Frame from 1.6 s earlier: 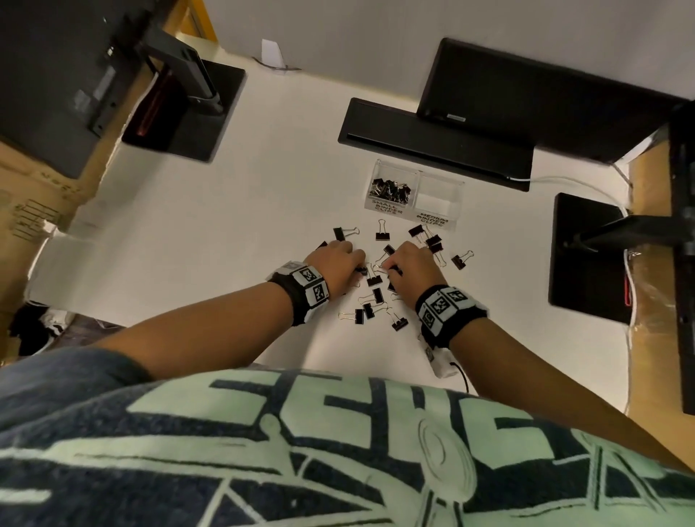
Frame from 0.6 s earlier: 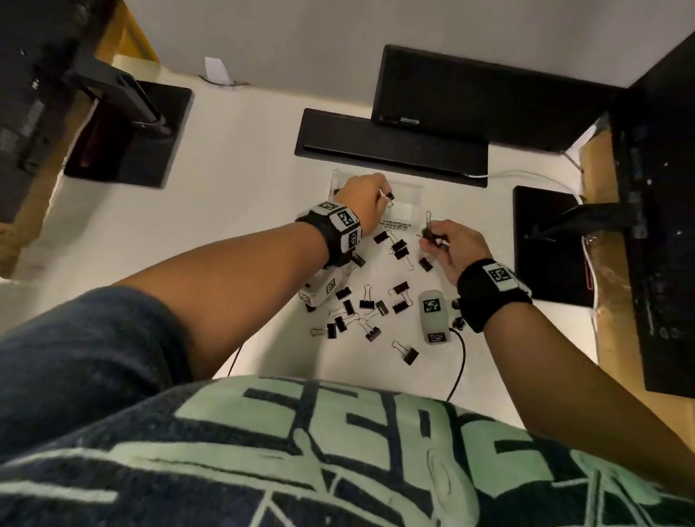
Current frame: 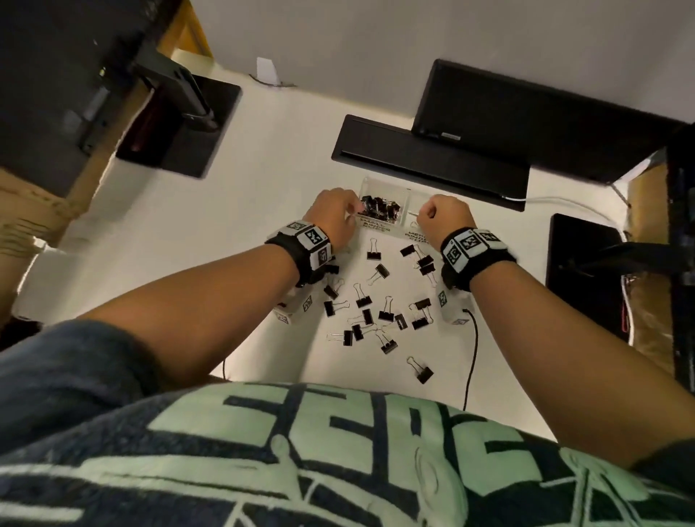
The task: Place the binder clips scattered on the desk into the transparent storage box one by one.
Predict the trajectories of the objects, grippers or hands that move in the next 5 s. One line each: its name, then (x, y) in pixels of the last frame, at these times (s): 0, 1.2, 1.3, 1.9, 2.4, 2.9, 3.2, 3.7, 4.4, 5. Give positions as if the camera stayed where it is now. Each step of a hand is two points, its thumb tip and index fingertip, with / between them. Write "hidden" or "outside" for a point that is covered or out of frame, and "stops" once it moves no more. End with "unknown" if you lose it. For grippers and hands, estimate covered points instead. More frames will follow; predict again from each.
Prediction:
black binder clip: (374, 255) (331, 251) stops
black binder clip: (382, 271) (377, 274) (377, 279) (412, 246) (422, 226) hidden hidden hidden hidden hidden
black binder clip: (332, 268) (332, 268) (332, 268) (334, 271) (382, 232) (434, 217) hidden hidden hidden hidden
left hand: (348, 214)/(359, 209) (323, 271)/(338, 253) (329, 274)/(344, 256) (332, 273)/(334, 270) (388, 235)/(391, 236) (431, 210)/(437, 205) (433, 238)/(439, 230) (387, 316)/(389, 307) (406, 311)/(399, 301) (401, 323)/(393, 299)
right hand: (432, 210)/(425, 217) (378, 273)/(370, 263) (381, 282)/(371, 272) (402, 248)/(404, 237) (444, 221)/(437, 214) (441, 285)/(447, 277) (442, 292)/(439, 284) (425, 305)/(421, 296) (421, 325)/(413, 318) (418, 320)/(409, 316)

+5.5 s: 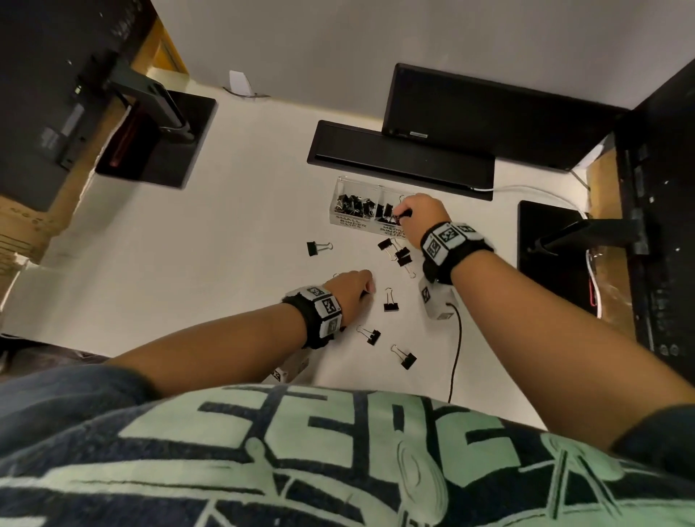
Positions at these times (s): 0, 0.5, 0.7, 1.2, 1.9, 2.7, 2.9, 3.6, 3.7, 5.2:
black binder clip: (313, 249) (313, 249) (313, 249) (313, 249) (313, 249) hidden hidden (313, 250) (316, 251) (378, 208)
black binder clip: (404, 261) (404, 261) (404, 261) (404, 261) (404, 261) (404, 261) (404, 261) (399, 258) (397, 259) (386, 270)
black binder clip: (345, 293) (345, 293) (345, 293) (345, 293) (347, 291) (399, 207) (391, 208) hidden hidden hidden
black binder clip: (374, 337) (374, 337) (374, 337) (374, 337) (375, 330) (428, 247) (422, 203) hidden hidden hidden
black binder clip: (391, 306) (391, 306) (391, 306) (392, 289) hidden hidden hidden hidden hidden hidden
black binder clip: (364, 293) (393, 216) (402, 198) (387, 218) hidden hidden hidden hidden hidden hidden
left hand: (367, 293)/(369, 291) (392, 199)/(397, 206) (399, 197)/(407, 203) (385, 221)/(391, 215) (344, 294)/(342, 284) (400, 209)/(399, 201) (390, 210)/(395, 203) (313, 254)/(312, 250) (315, 255)/(314, 254) (387, 207)/(379, 210)
right hand: (409, 215)/(395, 211) (412, 227)/(401, 227) (390, 292)/(387, 287) (387, 300)/(389, 290) (366, 339)/(379, 322) (429, 237)/(421, 234) (421, 206)/(414, 195) (401, 268)/(399, 248) (398, 270)/(397, 252) (399, 248)/(390, 247)

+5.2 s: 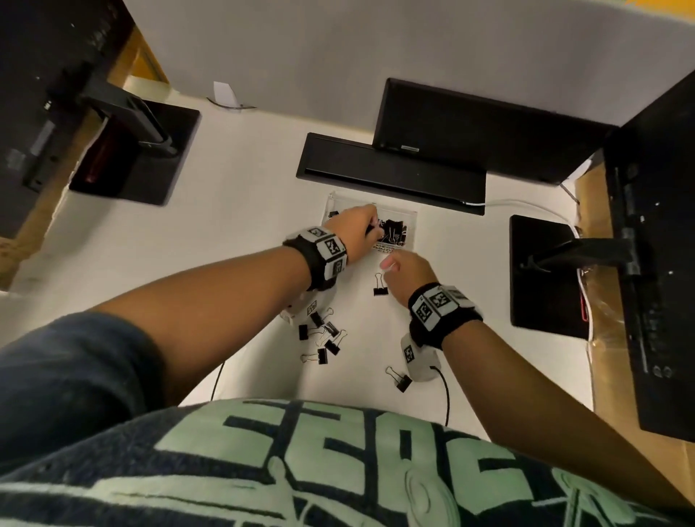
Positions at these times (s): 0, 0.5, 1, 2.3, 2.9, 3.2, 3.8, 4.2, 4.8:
black binder clip: (371, 228) (395, 219) hidden hidden hidden hidden hidden hidden hidden
black binder clip: (380, 290) (391, 316) (417, 356) hidden hidden hidden hidden hidden hidden
black binder clip: (331, 348) (331, 348) (331, 348) (340, 314) (383, 224) (386, 229) hidden hidden hidden
black binder clip: (323, 355) (323, 355) (323, 355) (323, 355) (323, 355) (332, 357) (349, 319) hidden hidden
black binder clip: (403, 382) (403, 382) (403, 384) (387, 231) hidden hidden hidden hidden hidden
left hand: (381, 227)/(372, 230) (394, 220)/(392, 210) (365, 305)/(371, 295) (334, 307)/(334, 309) (379, 218)/(381, 219) (383, 230)/(385, 227) (310, 333)/(292, 321) (292, 338)/(291, 334) (319, 323)/(302, 302)
right hand: (393, 269)/(384, 266) (387, 316)/(387, 311) (395, 371)/(403, 356) (392, 234)/(379, 223) (336, 356)/(321, 343) (329, 362)/(325, 348) (343, 315)/(347, 317) (324, 321)/(327, 310) (339, 324)/(340, 315)

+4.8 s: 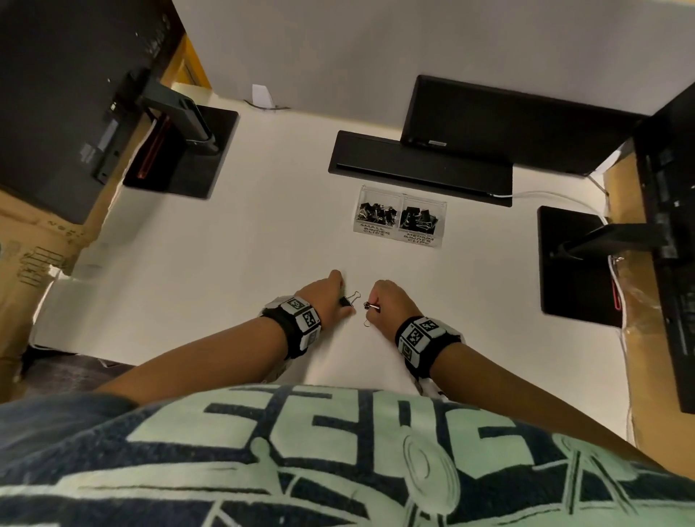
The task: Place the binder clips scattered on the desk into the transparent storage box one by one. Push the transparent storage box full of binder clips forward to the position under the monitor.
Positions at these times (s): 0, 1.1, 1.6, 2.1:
black binder clip: (371, 306) (429, 216) hidden hidden
black binder clip: (345, 301) (400, 215) (426, 209) hidden
left hand: (354, 308)/(337, 288) (403, 214)/(397, 216) (430, 211)/(433, 196) (369, 183)/(371, 192)
right hand: (372, 309)/(373, 301) (434, 221)/(423, 213) (453, 211)/(446, 205) (445, 192)/(444, 207)

